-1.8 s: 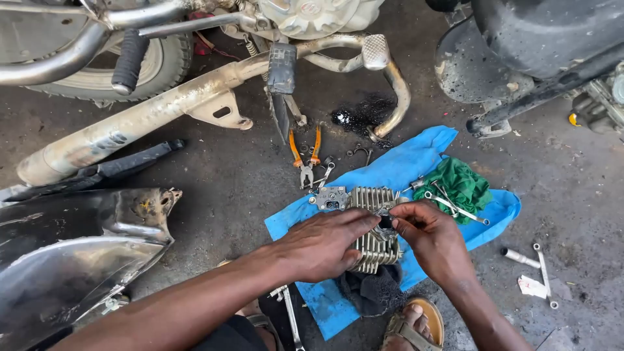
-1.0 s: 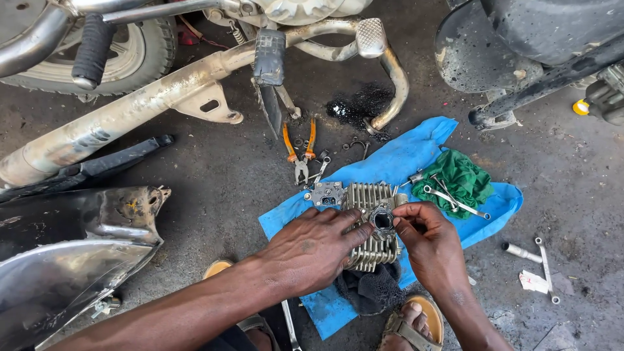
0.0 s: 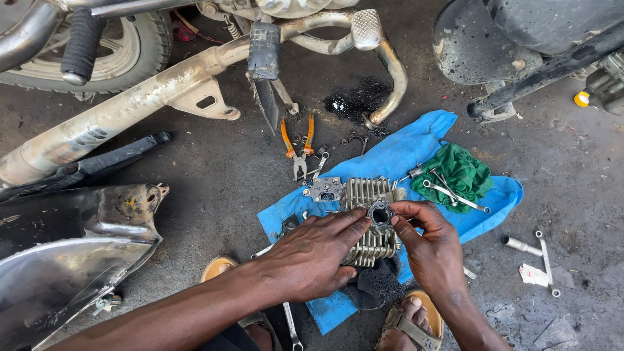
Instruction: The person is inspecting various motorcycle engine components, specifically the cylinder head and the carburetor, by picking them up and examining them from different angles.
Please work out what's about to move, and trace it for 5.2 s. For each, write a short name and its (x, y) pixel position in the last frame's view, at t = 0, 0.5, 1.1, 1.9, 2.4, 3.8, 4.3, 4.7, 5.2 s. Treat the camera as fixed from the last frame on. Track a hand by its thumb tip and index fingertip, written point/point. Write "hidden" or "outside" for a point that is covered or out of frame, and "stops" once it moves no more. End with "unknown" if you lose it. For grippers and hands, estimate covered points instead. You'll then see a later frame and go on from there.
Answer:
left hand: (355, 274)/(370, 217) (343, 273)/(372, 223) (341, 273)/(370, 225) (330, 277)/(369, 225) (335, 275)/(365, 223) (328, 279)/(338, 265) (329, 282)/(336, 268) (326, 286)/(338, 266) (324, 286)/(337, 267)
right hand: (395, 219)/(391, 207) (383, 212)/(391, 209) (382, 212)/(393, 207) (397, 217)/(392, 204) (418, 219)/(406, 214) (403, 213)/(406, 217) (431, 217)/(425, 205) (382, 222)/(374, 227) (382, 226)/(377, 223)

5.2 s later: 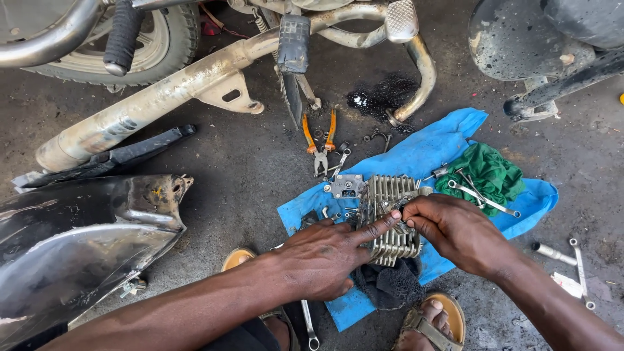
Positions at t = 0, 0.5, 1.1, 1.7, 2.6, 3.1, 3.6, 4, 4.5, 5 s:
left hand: (347, 283)/(360, 264) (346, 282)/(354, 267) (367, 275)/(371, 270) (359, 268)/(361, 262) (352, 268)/(371, 250) (391, 220)/(395, 207) (384, 219)/(391, 214) (389, 217)/(380, 219) (374, 275)/(362, 278) (365, 317)/(354, 317)
right hand: (408, 224)/(403, 222) (470, 223)/(462, 239) (464, 235)/(453, 212) (417, 228)/(401, 216) (426, 248)/(415, 228) (436, 234)/(425, 223) (438, 234)/(426, 223) (435, 235)/(423, 224) (433, 238)/(420, 229) (434, 241)/(420, 230)

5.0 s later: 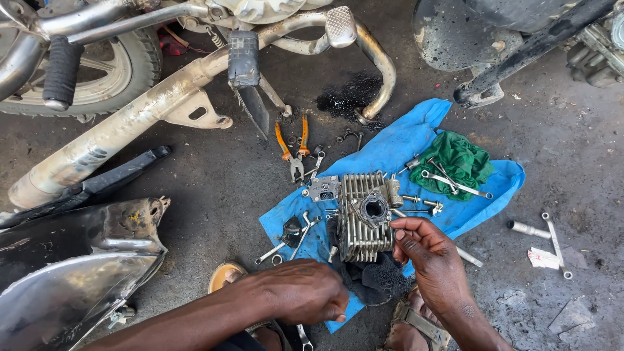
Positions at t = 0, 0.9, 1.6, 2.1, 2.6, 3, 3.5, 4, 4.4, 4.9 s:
left hand: (341, 316)/(332, 317) (321, 317)/(326, 293) (355, 246)/(369, 212) (342, 239)/(367, 216) (336, 248)/(351, 224) (341, 260)/(319, 247) (331, 297)/(358, 267) (335, 306)/(368, 257) (338, 311)/(369, 269) (345, 303)/(360, 284)
right hand: (403, 232)/(390, 223) (346, 309)/(358, 316) (356, 293)/(365, 302) (359, 294)/(367, 303) (349, 308)/(379, 315) (362, 314)/(360, 295) (361, 300)/(370, 305) (367, 308)/(388, 305) (373, 292)/(372, 292) (384, 274)/(384, 268)

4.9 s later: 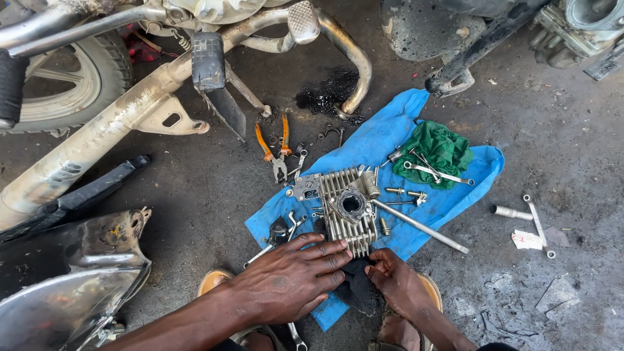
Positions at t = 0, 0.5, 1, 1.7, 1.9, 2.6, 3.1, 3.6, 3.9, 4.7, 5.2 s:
black rag: (358, 282) (349, 277) (344, 285) stops
left hand: (326, 299)/(340, 279) (297, 310)/(292, 298) (260, 309)/(262, 291) (362, 213)/(347, 181) (361, 214)/(347, 182) (365, 214)/(355, 182) (347, 216)/(345, 190) (341, 202)/(341, 192) (343, 204)/(342, 188) stops
right hand: (368, 267)/(369, 261) (371, 258)/(379, 269) (381, 236)/(390, 203) (377, 198)/(373, 174) (367, 197)/(361, 183) (373, 210)/(368, 197) (359, 221)/(355, 191) (364, 187)/(355, 178) (357, 184)/(349, 188) (357, 186)/(342, 191) (350, 181)/(347, 187)

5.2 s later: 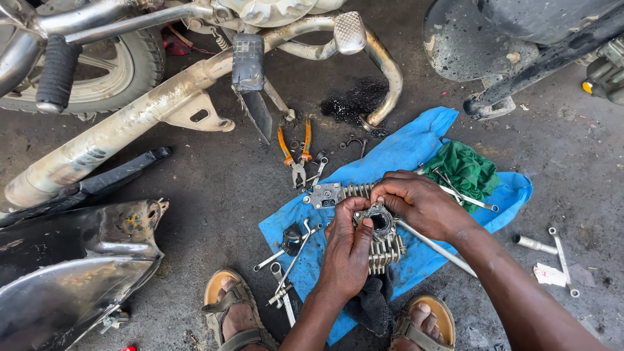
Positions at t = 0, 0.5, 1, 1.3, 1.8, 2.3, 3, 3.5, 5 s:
left hand: (369, 223)/(368, 203) (369, 224)/(369, 205) (367, 228)/(374, 201) (368, 223)/(374, 200) (369, 205)/(373, 204) (374, 202)/(375, 208) (373, 204)/(374, 209) (370, 207)/(373, 208) (357, 216)/(374, 203)
right hand: (377, 198)/(372, 202) (394, 185)/(390, 204) (382, 201)/(373, 199) (385, 204)/(374, 202) (380, 208)/(376, 210) (382, 208)/(380, 214) (388, 206)/(383, 211) (397, 204)/(389, 207) (384, 270)/(390, 272)

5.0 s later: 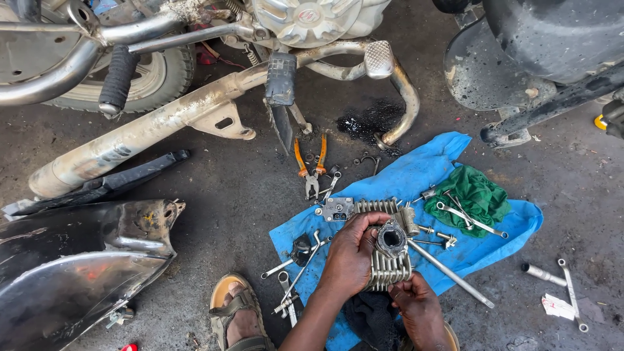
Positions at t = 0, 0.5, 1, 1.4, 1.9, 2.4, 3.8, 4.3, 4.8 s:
finned metal cylinder head: (383, 244) (383, 245) (383, 243) (379, 239) (373, 241) (364, 244) (371, 239) (383, 240) (385, 241)
metal carburetor with hose: (614, 114) (614, 114) (614, 114) (614, 114) (614, 114) hidden outside outside outside
left hand: (373, 231)/(390, 219) (371, 240)/(393, 217) (386, 243)/(388, 238) (458, 267)/(434, 273) (323, 283)/(327, 285) (196, 234)/(182, 238) (292, 278)/(292, 272) (391, 273)/(374, 207) (404, 258)/(387, 225)
right hand: (391, 287)/(397, 290) (389, 289)/(394, 288) (415, 271)/(407, 270) (428, 268)/(417, 283) (390, 267)/(391, 278) (368, 279)/(365, 275) outside/(621, 103) outside outside

